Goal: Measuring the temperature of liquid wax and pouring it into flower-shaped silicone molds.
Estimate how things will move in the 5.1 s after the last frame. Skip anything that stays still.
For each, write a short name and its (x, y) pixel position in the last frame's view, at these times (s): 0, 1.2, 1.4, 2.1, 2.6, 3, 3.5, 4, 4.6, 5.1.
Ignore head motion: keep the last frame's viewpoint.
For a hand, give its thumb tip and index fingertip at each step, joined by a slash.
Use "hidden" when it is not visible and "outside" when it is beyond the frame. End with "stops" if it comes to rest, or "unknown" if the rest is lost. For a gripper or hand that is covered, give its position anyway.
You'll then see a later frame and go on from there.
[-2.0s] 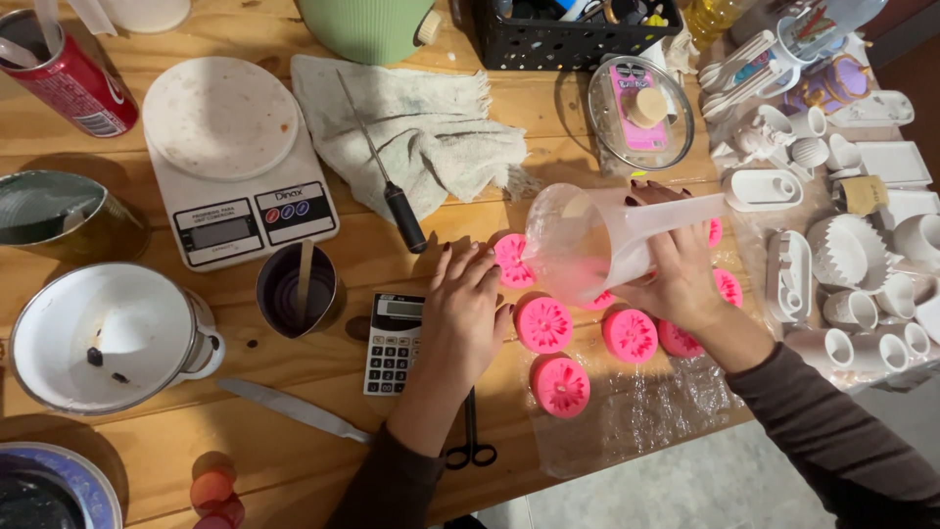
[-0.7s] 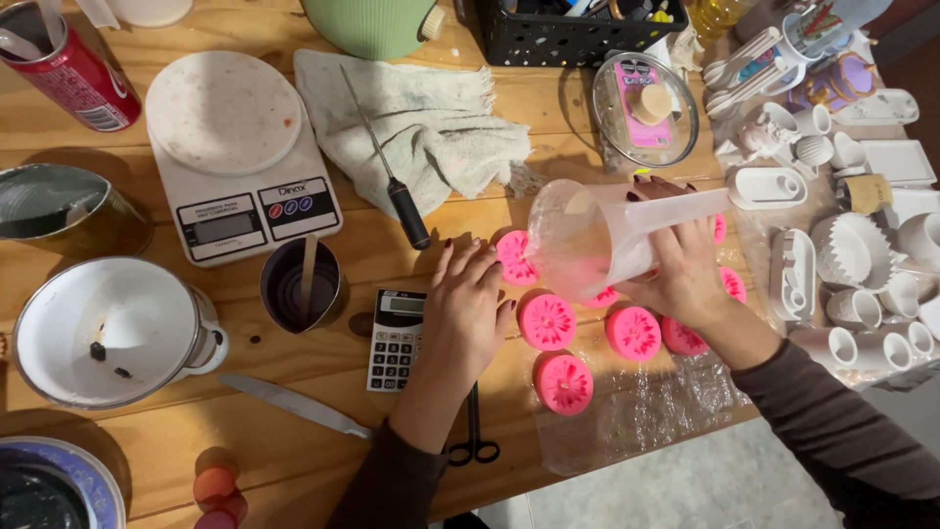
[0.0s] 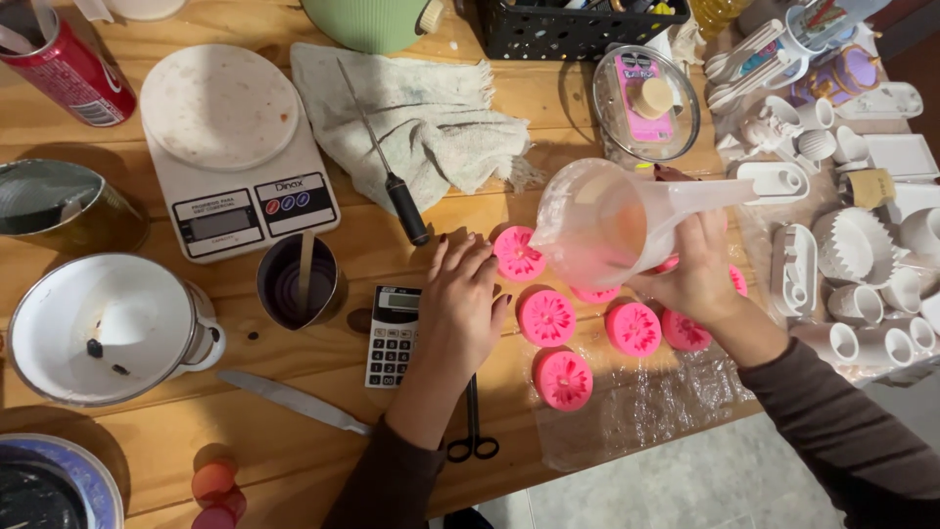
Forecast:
translucent plastic measuring jug: (609, 223) (652, 314) (646, 316) (640, 314) (655, 312) (826, 295) (813, 407) (722, 444) (698, 444) (695, 438)
left hand: (506, 298)/(495, 261) (502, 295)/(491, 255) (504, 296)/(493, 256) (506, 300)/(495, 259) (506, 300)/(495, 259) (500, 297)/(492, 260) (530, 495)/(537, 469) (609, 516)/(591, 452) stops
right hand: (617, 272)/(661, 195) (660, 353)/(705, 280) (655, 358)/(699, 284) (650, 352)/(684, 274) (656, 357)/(703, 286) (731, 367)/(801, 287) (760, 467)/(869, 379) (743, 483)/(790, 416) (694, 481)/(760, 421) (682, 476)/(753, 421)

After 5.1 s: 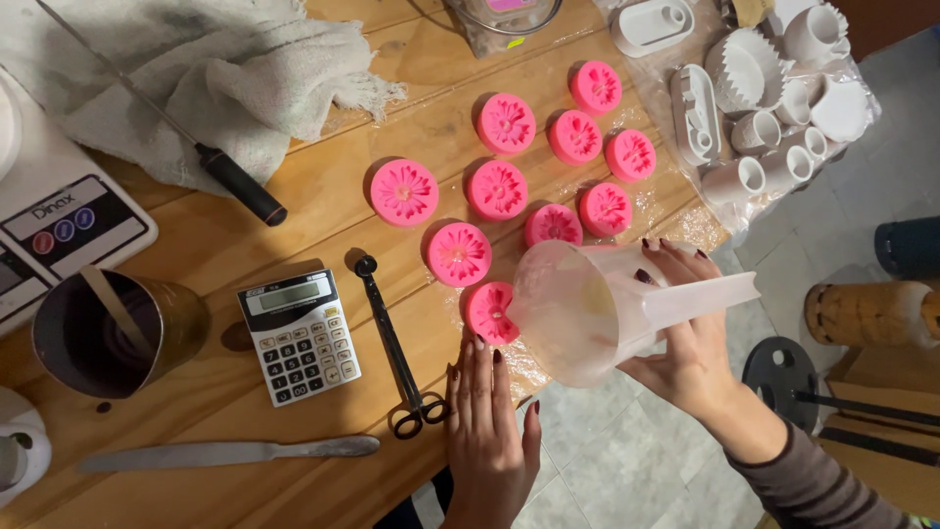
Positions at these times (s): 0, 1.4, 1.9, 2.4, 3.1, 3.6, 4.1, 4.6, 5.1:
translucent plastic measuring jug: (595, 310) (589, 308) (593, 310) (593, 310) (689, 288) (670, 233) (651, 238) stops
left hand: (532, 405)/(496, 354) (530, 403)/(494, 355) (529, 400)/(493, 354) (531, 402)/(494, 353) (528, 404)/(495, 356) (536, 419)/(502, 373) stops
right hand: (592, 349)/(640, 277) (592, 340)/(635, 275) (599, 340)/(641, 272) (597, 341)/(641, 273) (707, 313)/(735, 248) (658, 281)/(739, 202) (649, 281)/(708, 202) (649, 277)/(708, 196) (652, 274)/(712, 196)

